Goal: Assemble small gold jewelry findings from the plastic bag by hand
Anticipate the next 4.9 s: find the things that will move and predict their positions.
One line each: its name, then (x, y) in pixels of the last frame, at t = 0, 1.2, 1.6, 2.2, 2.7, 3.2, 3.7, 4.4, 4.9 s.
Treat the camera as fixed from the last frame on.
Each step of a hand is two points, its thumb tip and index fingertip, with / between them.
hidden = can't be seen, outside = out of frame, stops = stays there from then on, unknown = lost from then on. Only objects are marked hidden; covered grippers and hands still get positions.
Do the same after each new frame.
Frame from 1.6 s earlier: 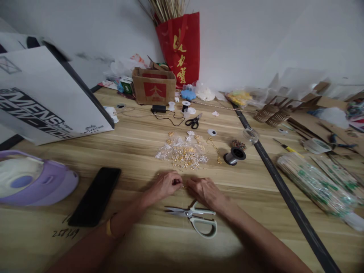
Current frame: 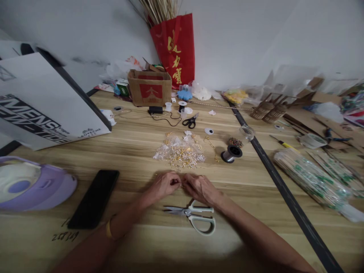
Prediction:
left hand: (178, 184)/(180, 186) (173, 185)/(175, 187) (171, 183)/(170, 189) (171, 184)/(173, 186) (180, 185)/(178, 187) (179, 186)/(179, 188) (176, 188)/(178, 190) (179, 185)/(180, 187) (178, 184)/(179, 186)
right hand: (185, 184)/(185, 184) (188, 182)/(188, 184) (188, 184)/(184, 183) (187, 186)/(184, 185) (186, 185)/(182, 183) (193, 184)/(193, 184) (195, 183)/(192, 185) (197, 182)/(196, 183) (194, 182)/(196, 184)

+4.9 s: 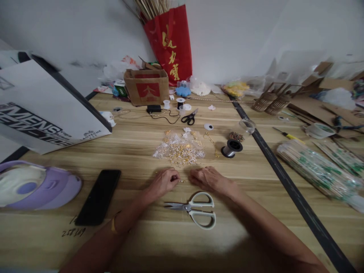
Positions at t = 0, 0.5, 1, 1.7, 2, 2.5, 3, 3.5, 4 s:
right hand: (193, 178)/(195, 180) (193, 180)/(193, 181) (192, 180)/(193, 181) (192, 180)/(193, 181) (192, 180)/(193, 181) (187, 180)/(186, 179) (184, 180)/(185, 178) (185, 180)/(184, 179) (186, 178)/(188, 180)

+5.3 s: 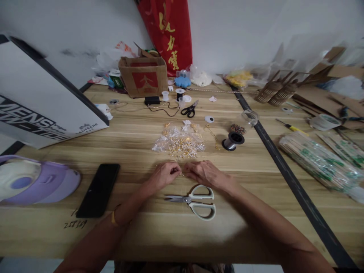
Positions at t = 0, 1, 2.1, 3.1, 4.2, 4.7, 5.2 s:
right hand: (187, 174)/(189, 173) (186, 173)/(188, 173) (187, 174)/(190, 177) (188, 173)/(189, 175) (197, 175)/(196, 179) stops

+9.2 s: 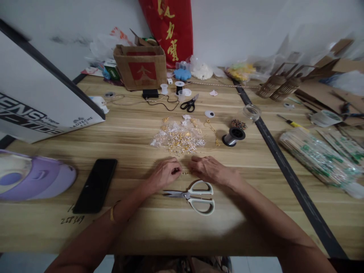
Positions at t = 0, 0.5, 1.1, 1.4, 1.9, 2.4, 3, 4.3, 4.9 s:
right hand: (193, 171)/(194, 171) (196, 169)/(198, 171) (194, 172)/(196, 174) (192, 173)/(194, 175) (192, 170)/(191, 170) (187, 171)/(188, 169) (187, 171)/(185, 171) (183, 168)/(181, 169) (185, 168)/(184, 169)

